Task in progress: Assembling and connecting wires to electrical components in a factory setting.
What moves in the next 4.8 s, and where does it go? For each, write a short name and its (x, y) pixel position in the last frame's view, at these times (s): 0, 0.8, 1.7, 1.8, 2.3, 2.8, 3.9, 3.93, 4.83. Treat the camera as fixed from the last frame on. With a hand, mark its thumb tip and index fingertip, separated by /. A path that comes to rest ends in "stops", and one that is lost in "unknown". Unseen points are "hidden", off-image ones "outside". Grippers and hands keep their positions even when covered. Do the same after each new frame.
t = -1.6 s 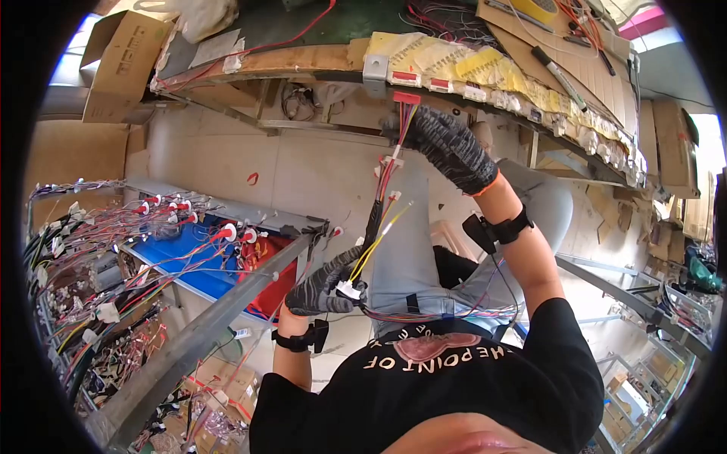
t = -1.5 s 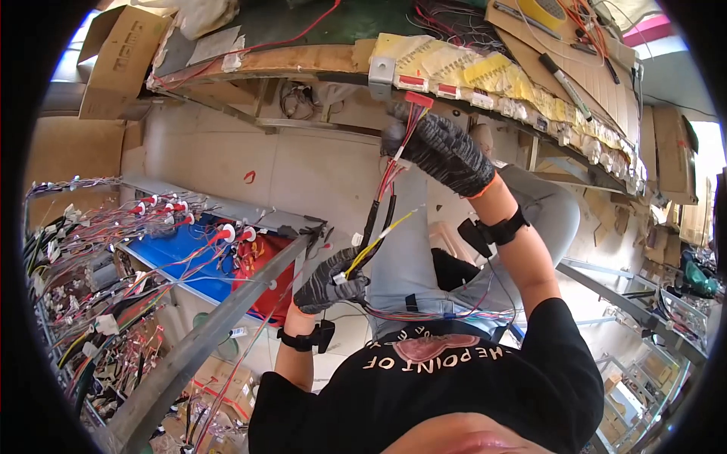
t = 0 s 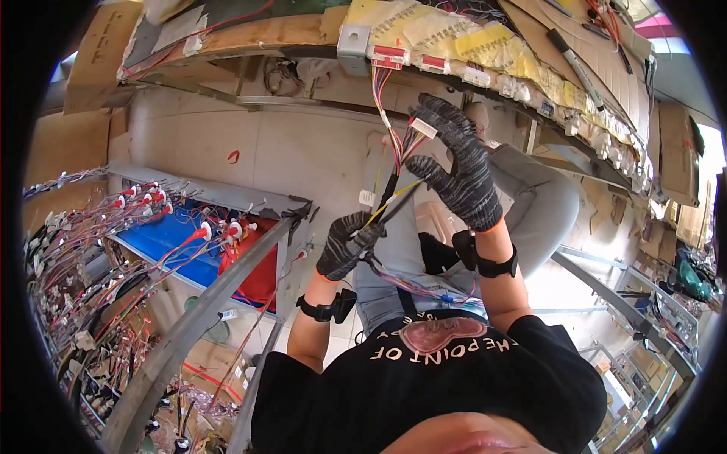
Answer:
multicolored wire harness with connectors: (369, 233) (392, 208) (390, 203) (391, 203) (395, 215) (396, 210) (424, 231) (426, 231) (445, 221)
left hand: (375, 228)/(379, 232) (402, 191)/(402, 190) (403, 189)/(406, 188) (405, 189)/(408, 188) (397, 183)/(404, 185) (399, 171)/(404, 179) (441, 194)/(446, 179) (446, 195)/(452, 188) (453, 191)/(454, 175)
right hand: (413, 161)/(419, 114) (427, 107)/(431, 99) (430, 93)/(424, 88) (430, 89)/(425, 85) (500, 110)/(470, 82) (470, 95)/(464, 92) (483, 113)/(470, 106) (488, 111)/(471, 105) (513, 134)/(492, 124)

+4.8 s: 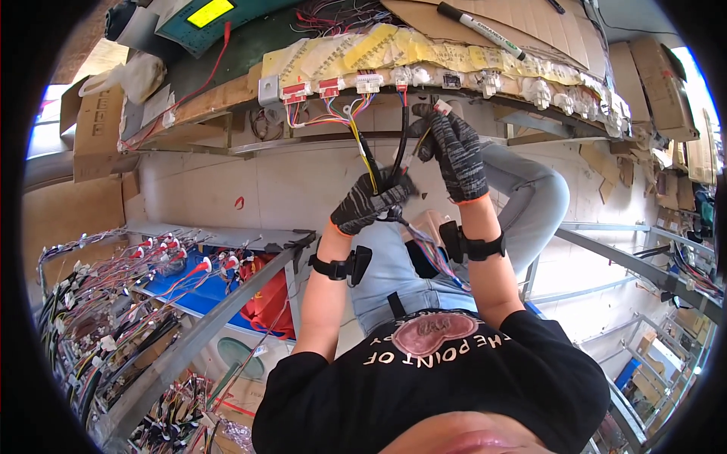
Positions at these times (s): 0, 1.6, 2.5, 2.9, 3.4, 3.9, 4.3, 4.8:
multicolored wire harness with connectors: (400, 218) (458, 195) (455, 186) (449, 272) (486, 197) (501, 194) (519, 173) (524, 171)
left hand: (404, 188)/(406, 174) (456, 158)/(448, 145) (503, 231)/(498, 221) (477, 241)/(483, 231) (481, 205)/(480, 192) (492, 187)/(489, 164) (522, 139)/(519, 135) (525, 133)/(524, 132)
right hand: (439, 117)/(419, 116) (461, 152)/(454, 140) (502, 281)/(489, 266) (477, 282)/(465, 272) (516, 222)/(519, 212) (537, 174)/(546, 160) (549, 140)/(564, 130) (559, 130)/(570, 121)

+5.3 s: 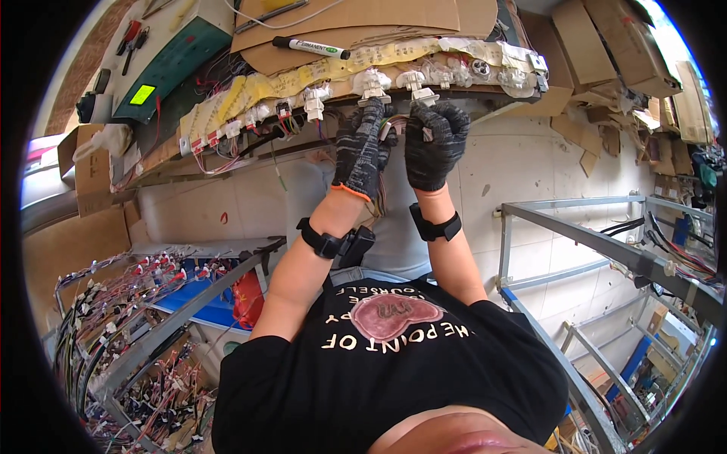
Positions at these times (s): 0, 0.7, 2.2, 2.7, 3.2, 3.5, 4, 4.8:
multicolored wire harness with connectors: (384, 148) (370, 162) (350, 191) (352, 174) (356, 165) (356, 165) (353, 156) (393, 173)
left hand: (382, 130)/(383, 101) (373, 99)/(384, 104) (429, 181)/(441, 140) (437, 163)/(427, 112) unknown
right hand: (418, 116)/(421, 110) (411, 118)/(413, 108) (433, 196)/(442, 170) (447, 128)/(450, 123) (443, 107)/(445, 101) (445, 106)/(446, 98) (482, 103)/(476, 95) (459, 223)/(455, 212)

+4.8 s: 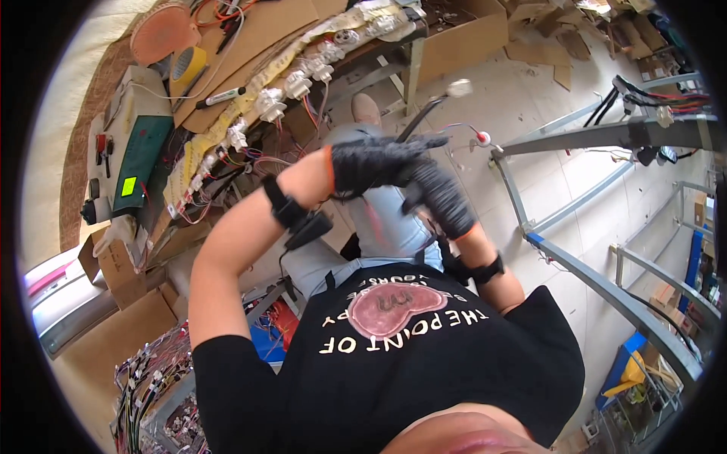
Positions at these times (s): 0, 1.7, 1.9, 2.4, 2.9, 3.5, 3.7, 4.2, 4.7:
left hand: (432, 159)/(449, 146) (361, 139)/(378, 125) (368, 145)/(387, 130) (370, 146)/(392, 131) (381, 145)/(397, 163) (383, 154)/(379, 126) (361, 146)/(364, 122) (356, 142)/(353, 128) (343, 128)/(349, 131)
right hand: (413, 180)/(406, 171) (465, 25)/(457, 18) (439, 33)/(442, 26) (436, 33)/(440, 28) (414, 59)/(398, 47) (414, 50)/(403, 53) (419, 44)/(409, 45) stops

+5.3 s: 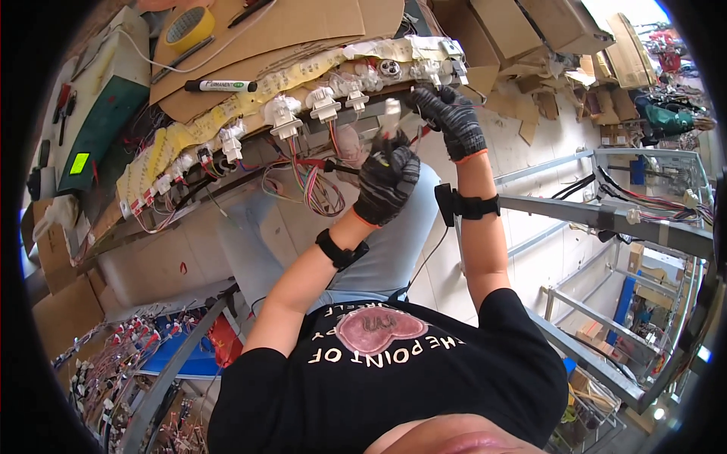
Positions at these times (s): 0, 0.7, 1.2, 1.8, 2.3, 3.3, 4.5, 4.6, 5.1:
multicolored wire harness with connectors: (316, 179) (317, 177) (318, 182) (316, 186) (313, 186) (313, 187) (300, 174) (297, 173) (290, 173)
left hand: (409, 164)/(408, 140) (409, 159)/(401, 139) (412, 177)/(390, 138) (405, 159)/(394, 142) (398, 159)/(390, 135) (410, 168)/(401, 131) (240, 219)/(244, 201) (245, 209)/(245, 195) (207, 170)/(205, 171)
right hand: (422, 90)/(419, 88) (425, 87)/(419, 86) (423, 82)/(416, 87) (395, 113)/(384, 115) (393, 106)/(383, 102) (415, 77)/(415, 61) (405, 53)/(411, 45) (407, 54)/(413, 47) (410, 58)/(413, 42)

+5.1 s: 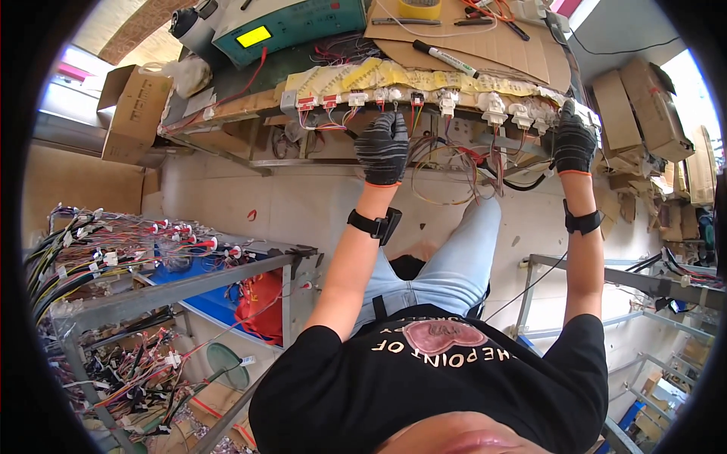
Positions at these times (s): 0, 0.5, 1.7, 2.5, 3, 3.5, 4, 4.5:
multicolored wire harness with connectors: (460, 159) (455, 153) (441, 152) (472, 163) (472, 180) (442, 194) (446, 180) (483, 273)
permanent marker with black cap: (445, 59) (445, 59) (457, 83) (439, 68) stops
left hand: (397, 116)/(392, 117) (393, 115)/(389, 118) (408, 151)/(408, 140) (402, 83)/(387, 49) (395, 179)/(395, 163) (294, 277)/(308, 270) (390, 208)/(385, 187) (404, 335)/(419, 324)
right hand: (567, 116)/(570, 106) (561, 122)/(569, 103) (428, 83)/(442, 87) (423, 130)/(422, 119) (382, 150)/(388, 145) (561, 114)/(571, 107) (576, 112)/(578, 119) (509, 149)/(511, 134)

